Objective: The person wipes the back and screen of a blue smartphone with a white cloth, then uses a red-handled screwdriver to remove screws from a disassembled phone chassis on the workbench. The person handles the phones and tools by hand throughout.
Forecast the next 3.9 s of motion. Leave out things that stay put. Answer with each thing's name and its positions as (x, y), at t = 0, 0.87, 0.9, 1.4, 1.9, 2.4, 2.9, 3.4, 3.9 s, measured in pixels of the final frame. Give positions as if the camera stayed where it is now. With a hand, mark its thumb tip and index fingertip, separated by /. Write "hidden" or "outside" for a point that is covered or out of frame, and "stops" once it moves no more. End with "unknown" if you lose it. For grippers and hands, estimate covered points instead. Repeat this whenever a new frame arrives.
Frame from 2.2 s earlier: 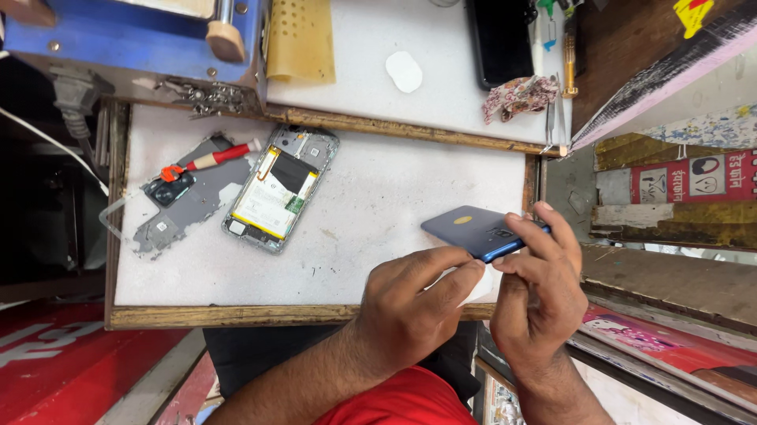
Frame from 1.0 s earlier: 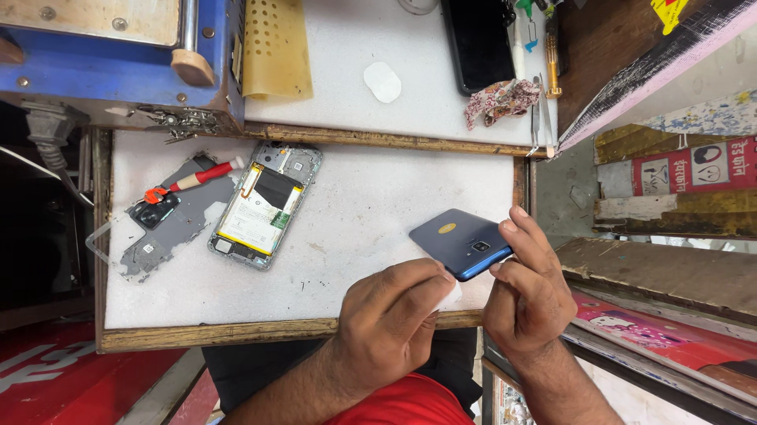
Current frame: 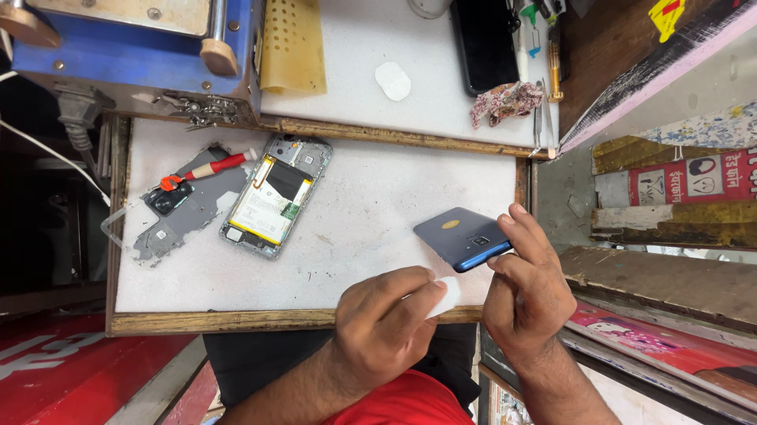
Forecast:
thin white wipe-like card: (445, 295) (446, 284) (447, 283) (448, 291) (461, 305) (466, 296) (431, 288) (446, 288) (437, 286)
left hand: (431, 299)/(438, 281) (433, 291)/(438, 275) (432, 291)/(439, 275) (446, 294)/(440, 281) (451, 298)/(455, 285) (447, 290)/(460, 271) (421, 296)/(422, 271) (439, 295)/(440, 269) (423, 296)/(421, 272)

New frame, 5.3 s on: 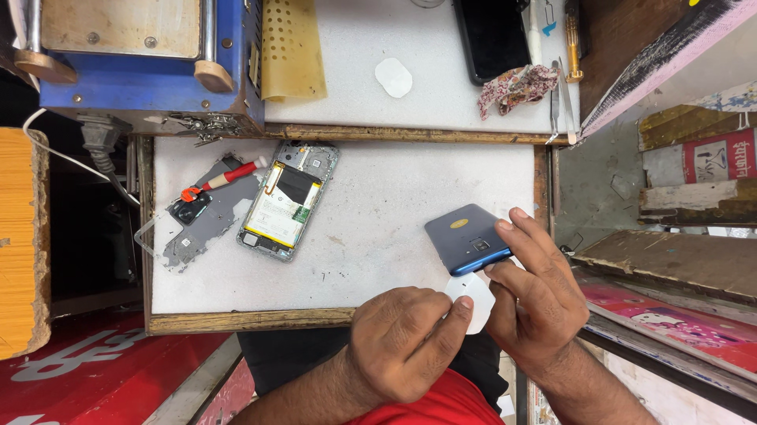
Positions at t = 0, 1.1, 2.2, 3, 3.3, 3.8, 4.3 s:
blue smartphone: (468, 238) (464, 235) (476, 232) (473, 229) (470, 218) (456, 203) (467, 229)
thin white wipe-like card: (472, 301) (478, 285) (460, 282) (470, 288) (467, 257) hidden hidden
left hand: (466, 317)/(470, 300) (466, 292)/(461, 269) (445, 278)/(453, 266) (460, 279)/(459, 261) (442, 261)/(442, 239) (411, 233)/(414, 220) (437, 257)/(436, 247)
right hand: (504, 260)/(495, 265) (443, 274)/(515, 278) (449, 253)/(513, 255) (445, 263)/(506, 262) (443, 247)/(495, 236) (469, 223)/(479, 194) (484, 248)/(497, 233)

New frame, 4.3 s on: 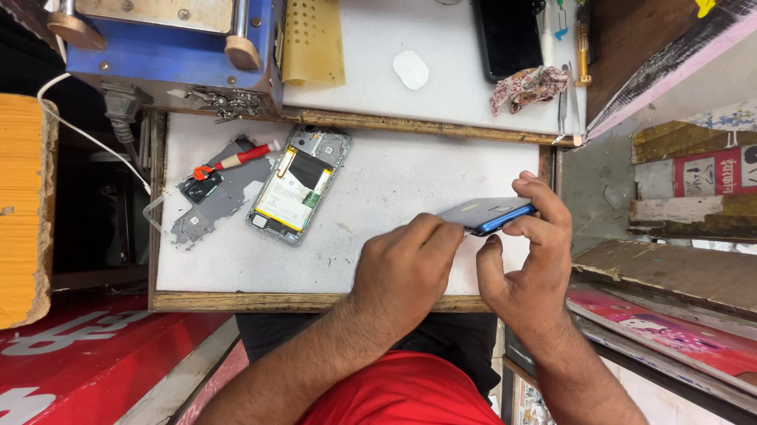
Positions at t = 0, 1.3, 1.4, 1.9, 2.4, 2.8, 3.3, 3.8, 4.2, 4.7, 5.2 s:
blue smartphone: (485, 215) (442, 218) (442, 217) (453, 216) (438, 214) (437, 211) (431, 243) (432, 251) stops
thin white wipe-like card: hidden hidden hidden hidden hidden hidden (377, 229) (380, 234) (381, 233) (382, 237) (393, 223)
left hand: (455, 242)/(455, 231) (424, 215)/(436, 199) (429, 216)/(445, 195) (436, 215)/(448, 202) (438, 195)/(464, 189) (438, 202)/(457, 192) (383, 219)/(378, 213) (386, 218)/(382, 219) (386, 217)/(386, 220) (386, 222)/(380, 222) (394, 215)/(390, 216)
right hand: (499, 236)/(515, 219) (486, 212)/(400, 205) (483, 207)/(399, 203) (441, 249)/(403, 205) (427, 244)/(403, 214) (420, 242)/(406, 218) (434, 260)/(418, 206) (439, 290)/(442, 231) (438, 291)/(445, 250) (439, 291)/(452, 252) (438, 293)/(452, 258)

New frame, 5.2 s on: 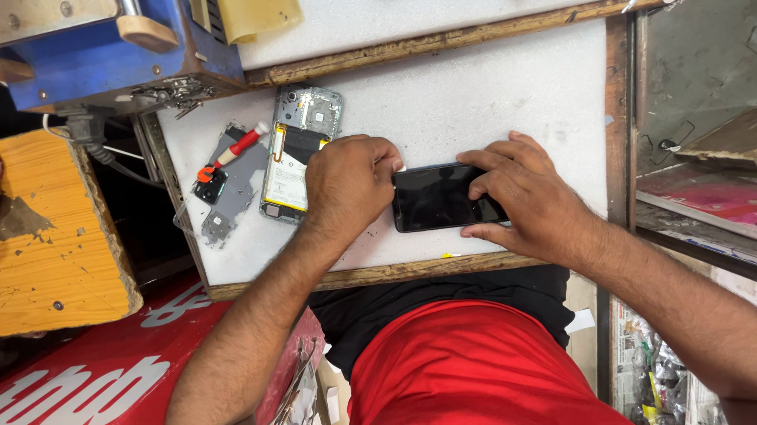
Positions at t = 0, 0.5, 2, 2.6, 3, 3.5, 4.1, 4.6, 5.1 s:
thin white wipe-like card: (400, 169) (401, 165) (420, 160) (423, 162) (431, 157) (426, 163) (432, 156) (426, 165) (446, 159)
left hand: (399, 160)/(396, 162) (403, 167)/(398, 165) (426, 165)/(420, 164) (422, 166)/(417, 164) (436, 149)/(433, 145) (431, 170)/(427, 160) (438, 161)/(432, 161) (434, 171)/(425, 170) (450, 162)/(441, 161)
right hand: (467, 239)/(479, 197) (467, 237)/(481, 199) (469, 239)/(489, 203) (470, 239)/(490, 205) (468, 239)/(491, 206) (472, 240)/(493, 206) (471, 240)/(496, 208) (471, 243)/(495, 208) (469, 241)/(490, 204)

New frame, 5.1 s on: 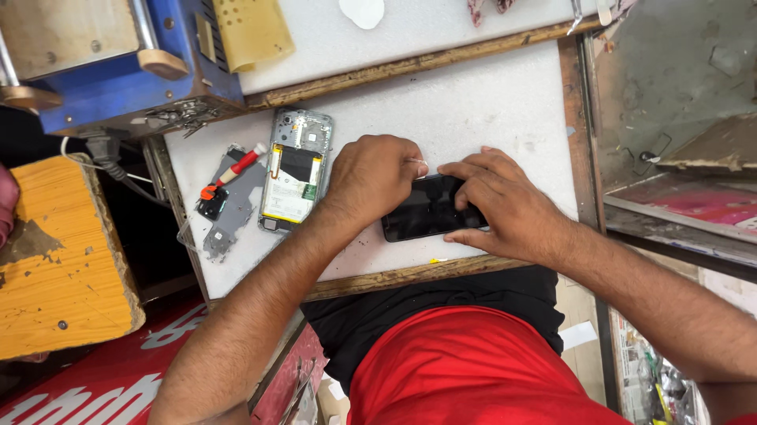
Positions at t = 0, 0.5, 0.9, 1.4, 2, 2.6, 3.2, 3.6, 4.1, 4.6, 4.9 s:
blue smartphone: (438, 205) (444, 200) (447, 196) (445, 199) (450, 199) (452, 198) (451, 196) (454, 196) (452, 197) stops
thin white wipe-like card: (421, 168) (397, 172) (420, 167) (419, 166) (435, 165) (429, 169) (439, 166) (450, 160) (441, 163) (453, 158) (449, 156)
left hand: (425, 170)/(417, 170) (399, 178)/(392, 171) (423, 165)/(415, 171) (423, 163)/(416, 165) (437, 154)/(436, 156) (433, 171)/(424, 170) (443, 162)/(431, 164) (450, 161)/(440, 165) (440, 169)/(435, 164) (453, 158)/(443, 157) (454, 163)/(449, 152)
right hand: (450, 243)/(464, 206) (470, 233)/(483, 195) (472, 233)/(488, 198) (470, 234)/(488, 195) (474, 236)/(498, 204) (493, 227)/(508, 193) (491, 228)/(515, 199) (494, 230)/(521, 203) stops

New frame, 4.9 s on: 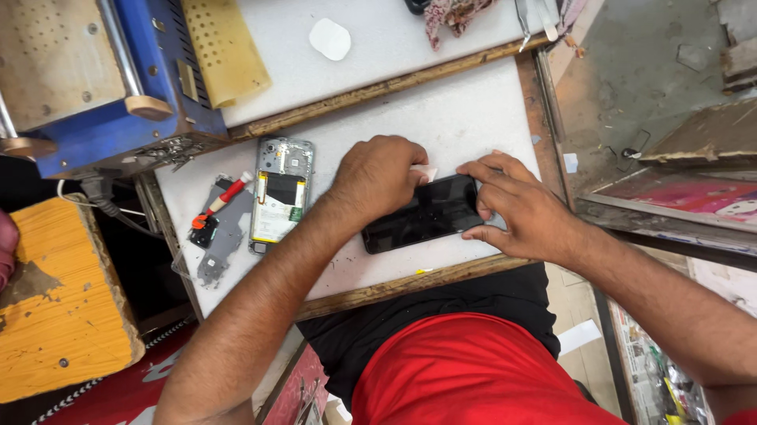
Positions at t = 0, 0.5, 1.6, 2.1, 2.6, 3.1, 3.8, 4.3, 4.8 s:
blue smartphone: (422, 214) (424, 213) (279, 184) outside (5, 112) stops
thin white wipe-like card: (425, 172) (432, 172) (244, 183) (13, 6) (51, 41) (51, 41) hidden hidden hidden
disassembled phone chassis: (282, 195) (282, 195) (282, 195) (282, 195) (282, 195) (345, 197) (395, 203) (389, 207) (388, 207)
red-handled screwdriver: (222, 199) (222, 199) (222, 199) (222, 199) (222, 199) (222, 199) (230, 197) (282, 239) (378, 221)
left hand: (429, 178)/(425, 168) (436, 173)/(427, 174) (234, 234)/(241, 173) (48, 79)/outside (247, 247)/(200, 214) (328, 258)/(286, 229) (203, 216)/(201, 199) (284, 245)/(216, 233) (387, 215)/(346, 199)
right hand: (468, 242)/(495, 217) (467, 242)/(493, 219) (407, 194)/(395, 154) (384, 182)/(370, 163) (385, 193)/(372, 178) (396, 183)/(383, 170) (428, 219)/(402, 175) (412, 236)/(409, 176) (449, 180)/(430, 173)

